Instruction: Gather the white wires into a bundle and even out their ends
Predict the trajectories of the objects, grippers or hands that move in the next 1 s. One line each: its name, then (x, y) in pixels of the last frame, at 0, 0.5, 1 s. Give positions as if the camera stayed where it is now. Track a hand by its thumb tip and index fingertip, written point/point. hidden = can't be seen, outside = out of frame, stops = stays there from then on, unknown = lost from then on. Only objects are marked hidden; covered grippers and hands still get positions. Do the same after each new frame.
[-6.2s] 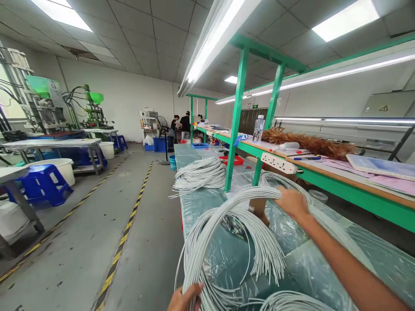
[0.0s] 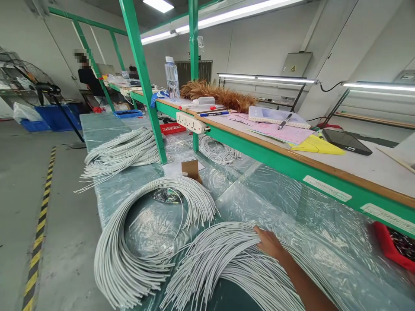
large arched pile of white wires: (237, 251) (240, 244) (250, 247)
right hand: (254, 240)/(254, 235) (250, 242)/(251, 237) (267, 244)/(262, 235)

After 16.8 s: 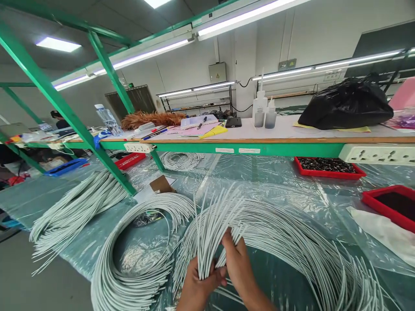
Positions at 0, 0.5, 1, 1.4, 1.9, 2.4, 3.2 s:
handful of white wires: (211, 240) (204, 242) (204, 245) (208, 246) (209, 246) (211, 245) (214, 247)
left hand: (228, 269)/(213, 274) (221, 267)/(210, 268) (221, 269)/(207, 274) (223, 272)/(208, 275) (227, 274)/(210, 275) (228, 274)/(213, 276) (229, 276)/(221, 264)
right hand: (226, 226)/(223, 235) (224, 247)/(217, 255) (225, 249)/(228, 256) (237, 235)/(239, 244) (233, 248)/(232, 224) (233, 245)/(238, 220) (235, 246)/(229, 263)

